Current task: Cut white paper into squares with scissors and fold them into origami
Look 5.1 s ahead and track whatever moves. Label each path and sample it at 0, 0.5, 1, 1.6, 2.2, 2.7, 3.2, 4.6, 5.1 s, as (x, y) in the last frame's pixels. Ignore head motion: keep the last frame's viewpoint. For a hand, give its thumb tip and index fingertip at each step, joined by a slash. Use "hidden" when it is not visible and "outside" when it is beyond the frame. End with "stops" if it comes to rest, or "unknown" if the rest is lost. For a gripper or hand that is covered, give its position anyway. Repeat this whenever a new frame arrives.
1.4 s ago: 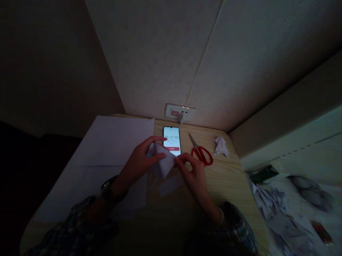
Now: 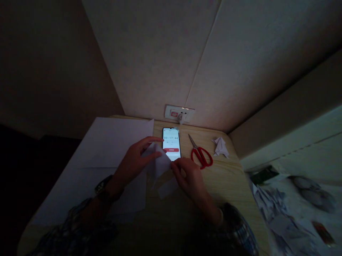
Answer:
creased white paper square: (159, 161) (163, 158) (163, 157) (163, 157) (161, 158) (161, 159) (160, 159) (164, 155) (174, 145)
left hand: (163, 152)/(163, 141) (162, 149)/(160, 144) (165, 154)/(164, 148) (164, 152)/(162, 149) (164, 151)/(161, 150) (163, 150)/(160, 150) (163, 149)/(160, 150) (163, 150)/(163, 145) (168, 157)/(160, 137)
right hand: (173, 163)/(172, 173) (175, 164)/(173, 172) (175, 165)/(173, 172) (175, 165)/(173, 171) (174, 166)/(172, 172) (174, 166)/(171, 173) (174, 167)/(171, 173) (176, 165)/(173, 172) (188, 156)/(184, 166)

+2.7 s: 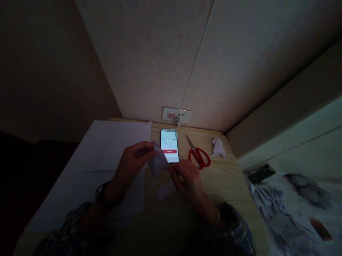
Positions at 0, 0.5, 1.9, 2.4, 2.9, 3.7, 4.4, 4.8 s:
creased white paper square: (158, 161) (158, 161) (162, 156) (171, 146) stops
left hand: (160, 152)/(157, 152) (160, 151)/(157, 151) (160, 152)/(160, 147) (166, 159)/(157, 139) (167, 161)/(159, 142) (163, 153)/(162, 150) (162, 153)/(159, 151) (160, 149)/(156, 151)
right hand: (172, 168)/(169, 175) (171, 168)/(169, 175) (173, 166)/(171, 174) (185, 157)/(182, 167) (182, 159)/(180, 169) (178, 160)/(177, 170) stops

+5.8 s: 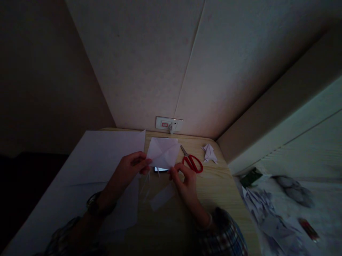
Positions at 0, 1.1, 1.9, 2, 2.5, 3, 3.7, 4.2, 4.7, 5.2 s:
creased white paper square: (162, 154) (163, 154) (165, 164) (164, 166) (164, 168) (166, 172) (163, 171) (167, 170) (162, 167) (163, 167)
left hand: (155, 160)/(147, 166) (156, 161)/(153, 160) (157, 171)/(168, 160) (156, 170)/(168, 161) (159, 165)/(159, 168) (162, 167)/(161, 169) (156, 162)/(157, 164) (163, 169)/(163, 164) (159, 167)/(161, 163) (153, 164)/(159, 164)
right hand: (172, 167)/(171, 179) (170, 169)/(170, 180) (165, 175)/(164, 184) (166, 175)/(163, 183) (182, 160)/(179, 161) (176, 163)/(177, 164) (176, 163)/(175, 167) (176, 161)/(174, 168) (172, 164)/(171, 166) (171, 169)/(166, 169)

